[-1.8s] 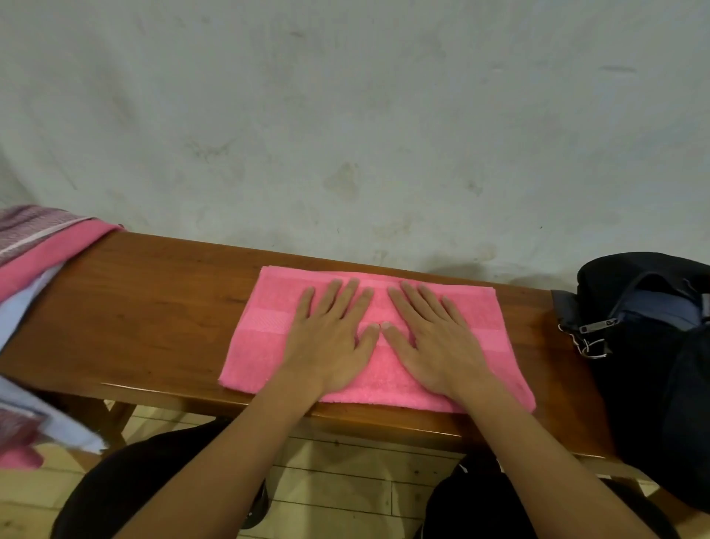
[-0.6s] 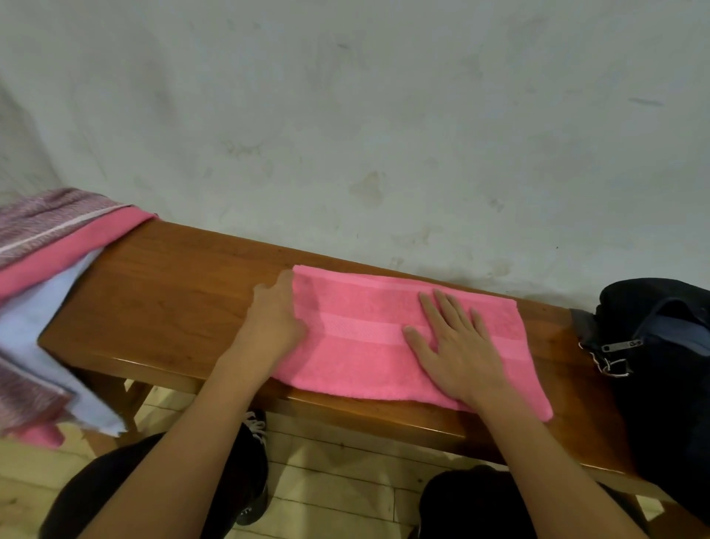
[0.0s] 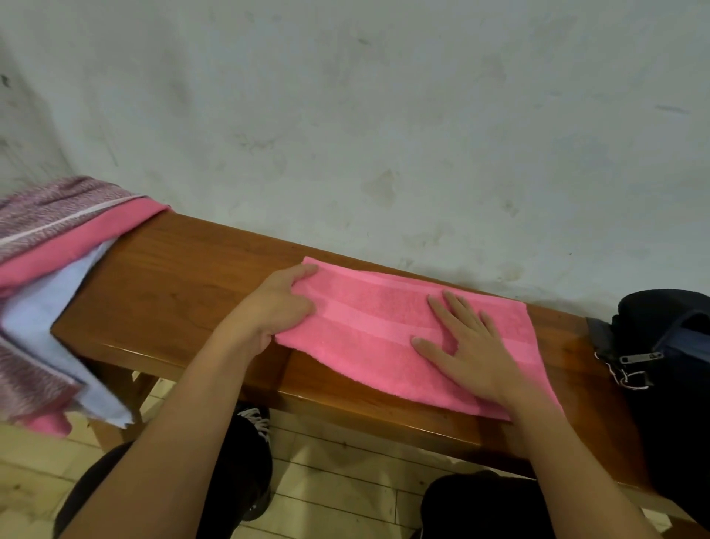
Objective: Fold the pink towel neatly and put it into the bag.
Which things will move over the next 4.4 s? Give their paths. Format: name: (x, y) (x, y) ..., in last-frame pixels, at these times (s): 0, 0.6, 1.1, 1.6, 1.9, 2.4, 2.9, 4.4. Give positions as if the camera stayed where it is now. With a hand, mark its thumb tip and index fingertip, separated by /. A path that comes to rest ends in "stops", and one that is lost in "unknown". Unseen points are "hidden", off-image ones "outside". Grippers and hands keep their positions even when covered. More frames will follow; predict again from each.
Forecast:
pink towel: (408, 339) (373, 327) (358, 310) (368, 333) (388, 341) (384, 333) (385, 333) (423, 386)
left hand: (319, 305)/(321, 266) (320, 261)/(325, 213) (368, 264)/(373, 220) (375, 270)/(367, 223) (425, 322)/(420, 253) (431, 332)/(433, 273) (452, 331)/(460, 276) (413, 311)/(368, 324)
right hand: (420, 339)/(431, 292) (359, 372)/(376, 291) (312, 367)/(338, 284) (382, 344)/(393, 288) (419, 339)/(423, 289) (458, 325)/(440, 292) (470, 342)/(452, 299) (463, 323)/(467, 328)

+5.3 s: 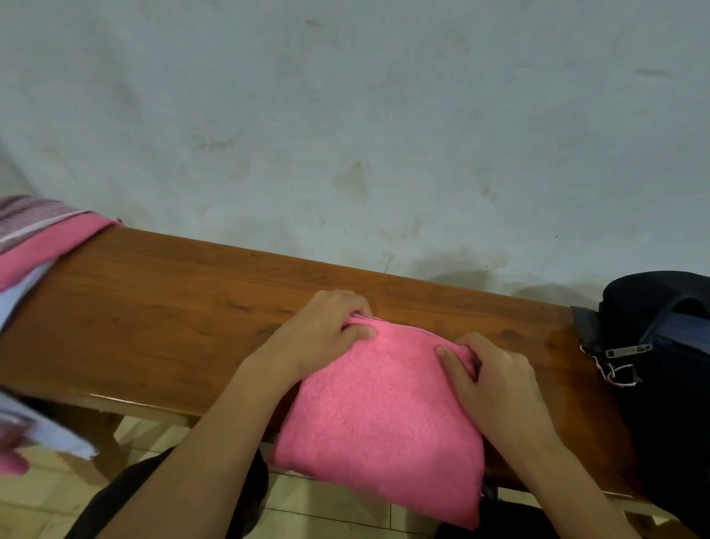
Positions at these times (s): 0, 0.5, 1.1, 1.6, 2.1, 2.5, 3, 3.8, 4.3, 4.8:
pink towel: (386, 411) (400, 390) (398, 391) (391, 383) (415, 348) (420, 350) (407, 352) (431, 361) stops
left hand: (374, 330)/(371, 328) (377, 312)/(377, 295) (367, 305)/(358, 301) (366, 291)/(364, 279) (418, 317)/(410, 323) (425, 333)/(411, 290) (411, 333)/(388, 286) (439, 353)/(435, 301) (427, 332)/(420, 290) (403, 320)/(387, 279)
right hand: (438, 350)/(448, 359) (464, 325)/(466, 332) (467, 326)/(466, 330) (391, 384)/(381, 337) (430, 336)/(425, 297) (441, 331)/(444, 320) (416, 345)/(411, 307) (441, 320)/(461, 287) (460, 332)/(487, 333) (470, 326)/(488, 334)

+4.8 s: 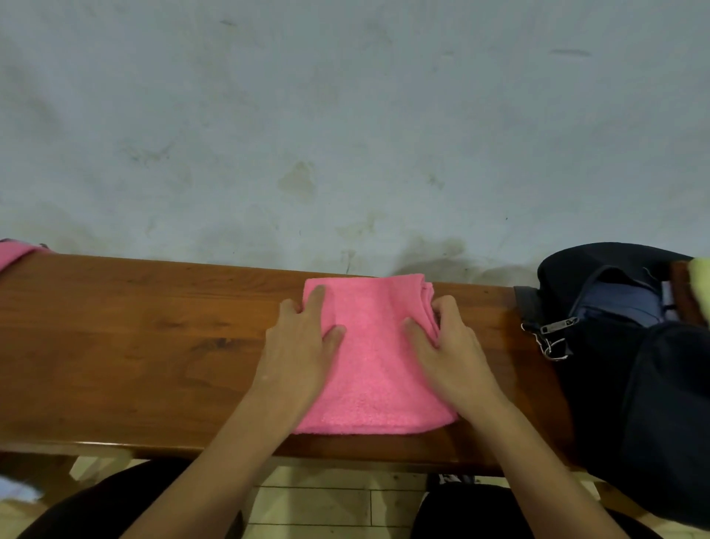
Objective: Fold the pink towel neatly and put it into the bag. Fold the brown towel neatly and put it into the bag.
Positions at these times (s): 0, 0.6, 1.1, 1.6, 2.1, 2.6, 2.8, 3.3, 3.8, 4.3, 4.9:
pink towel: (369, 358) (398, 346) (613, 292) outside outside outside outside outside hidden hidden hidden
left hand: (341, 319)/(323, 279) (348, 308)/(373, 288) (543, 269)/(538, 215) outside outside outside outside/(707, 291) (312, 177)/(301, 237) outside/(19, 307) outside outside
right hand: (406, 318)/(424, 325) (451, 303)/(426, 284) (671, 253)/(647, 208) outside outside outside outside (397, 158)/(423, 223) (106, 219)/(155, 271) outside outside

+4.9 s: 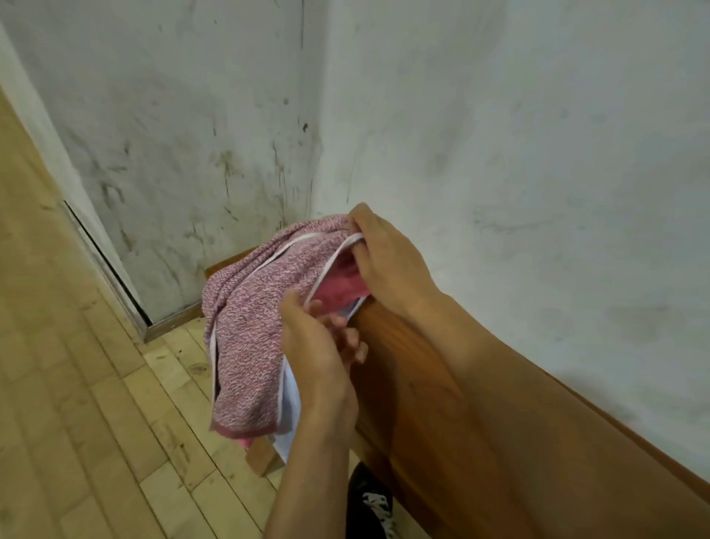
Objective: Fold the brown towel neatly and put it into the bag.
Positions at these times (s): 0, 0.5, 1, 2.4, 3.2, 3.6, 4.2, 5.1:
brown speckled towel with leaf border: (261, 300) (326, 282) (457, 389) outside outside outside outside outside
left hand: (296, 288)/(330, 299) (299, 279)/(336, 283) (453, 333)/(460, 334) (566, 452)/(525, 349) (597, 493)/(582, 393) (671, 520)/(665, 493) outside outside
right hand: (354, 234)/(352, 233) (441, 212)/(447, 209) (510, 476)/(536, 456) outside/(647, 500) outside/(597, 472) outside outside outside

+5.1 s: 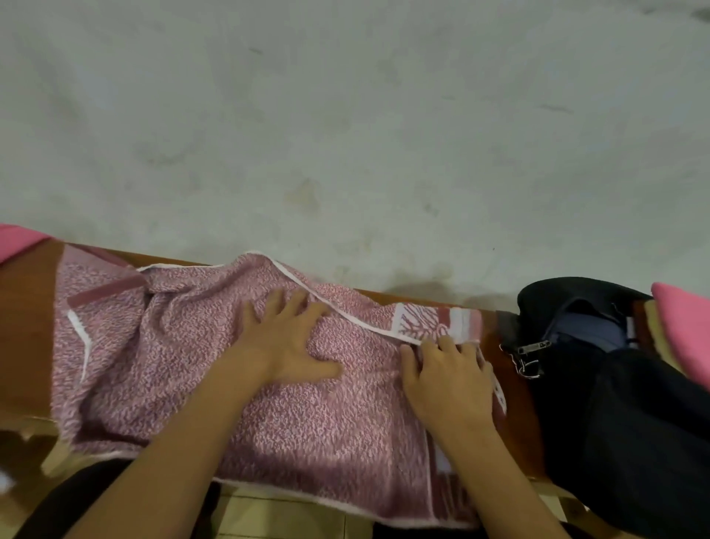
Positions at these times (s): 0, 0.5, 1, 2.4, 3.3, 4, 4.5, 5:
brown speckled towel with leaf border: (288, 383) (286, 378) (286, 378) (286, 378) (286, 378) (198, 373) (219, 370) (245, 356)
left hand: (342, 368)/(334, 304) (364, 362)/(344, 295) (364, 347)/(340, 290) (411, 402)/(412, 334) (206, 312)/(214, 287) outside (90, 321)/(95, 309) (120, 287)/(92, 253)
right hand: (408, 346)/(423, 346) (420, 323)/(431, 294) (418, 341)/(442, 311) (422, 370)/(448, 335) (232, 343)/(236, 317) (104, 391)/(125, 325) (103, 395)/(133, 329) (103, 381)/(137, 318)

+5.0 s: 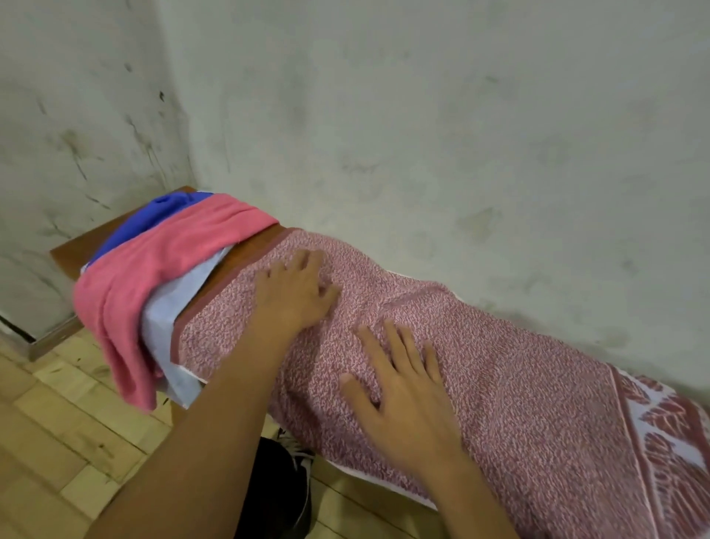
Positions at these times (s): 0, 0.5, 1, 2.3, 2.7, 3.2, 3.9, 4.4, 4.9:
brown speckled towel with leaf border: (444, 383) (438, 386) (438, 386) (438, 386) (438, 386) (438, 386) (347, 368) (373, 369) (470, 388)
left hand: (336, 281)/(317, 246) (338, 285)/(306, 248) (336, 284)/(311, 247) (308, 276)/(296, 253) (300, 296)/(277, 262) (213, 314)/(187, 302) (224, 310)/(228, 286) (240, 302)/(238, 303) (435, 317)/(415, 315)
right hand: (345, 372)/(365, 318) (367, 334)/(402, 299) (416, 342)/(440, 307) (486, 375)/(521, 343) (484, 375)/(517, 343) (494, 370)/(511, 345) (272, 244)/(245, 231) (328, 218)/(322, 225) (434, 179)/(424, 168)

